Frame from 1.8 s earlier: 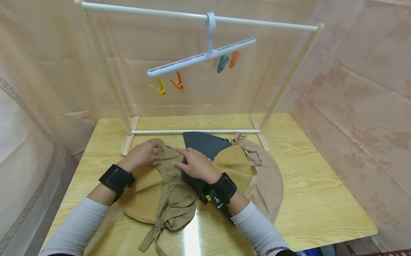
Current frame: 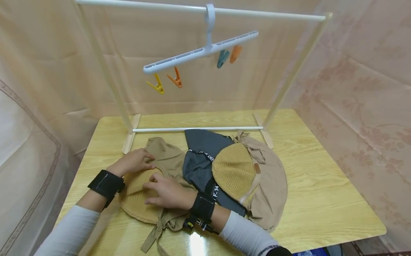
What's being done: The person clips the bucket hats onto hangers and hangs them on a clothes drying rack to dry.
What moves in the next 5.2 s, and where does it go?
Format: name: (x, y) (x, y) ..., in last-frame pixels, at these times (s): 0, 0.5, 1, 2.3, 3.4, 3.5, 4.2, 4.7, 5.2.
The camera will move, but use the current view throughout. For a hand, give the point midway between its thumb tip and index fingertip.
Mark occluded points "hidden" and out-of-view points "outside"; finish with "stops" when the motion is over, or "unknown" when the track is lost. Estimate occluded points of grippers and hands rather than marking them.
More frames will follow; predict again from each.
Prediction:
left hand: (155, 164) (156, 164) (154, 163) (144, 167) (134, 166) (130, 168) (130, 172) (131, 166) (132, 158)
right hand: (144, 196) (140, 207) (142, 213) (147, 220) (150, 215) (150, 215) (151, 213) (147, 210) (145, 206)

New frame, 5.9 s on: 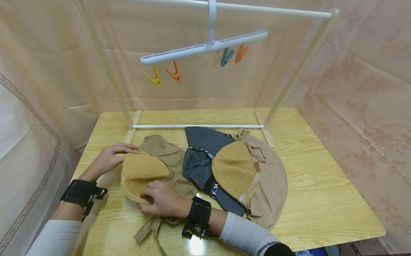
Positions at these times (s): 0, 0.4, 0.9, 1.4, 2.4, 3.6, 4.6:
straw bucket hat with olive-khaki brim: (156, 176) (156, 176) (156, 176) (156, 175) (155, 171) (156, 167) (153, 164)
left hand: (136, 155) (140, 152) (137, 157) (140, 153) (142, 144) (145, 134) (138, 129)
right hand: (141, 201) (141, 197) (143, 197) (144, 194) (144, 186) (153, 167) (151, 160)

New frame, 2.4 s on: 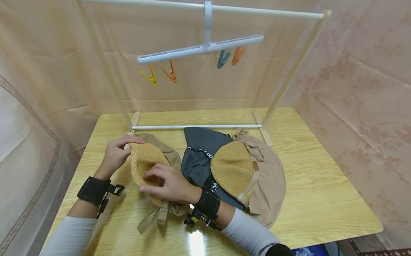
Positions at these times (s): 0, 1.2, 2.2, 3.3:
straw bucket hat with olive-khaki brim: (155, 171) (156, 167) (153, 164) (155, 151)
left hand: (141, 145) (144, 134) (137, 129) (140, 117)
right hand: (144, 185) (152, 167) (150, 160) (156, 147)

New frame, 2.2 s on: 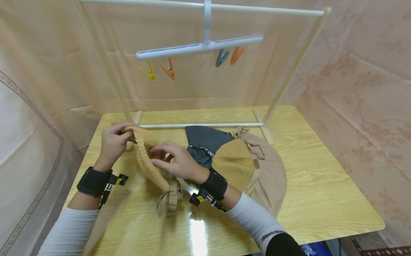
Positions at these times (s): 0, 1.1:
straw bucket hat with olive-khaki brim: (154, 161) (156, 148)
left hand: (139, 127) (141, 116)
right hand: (152, 157) (158, 145)

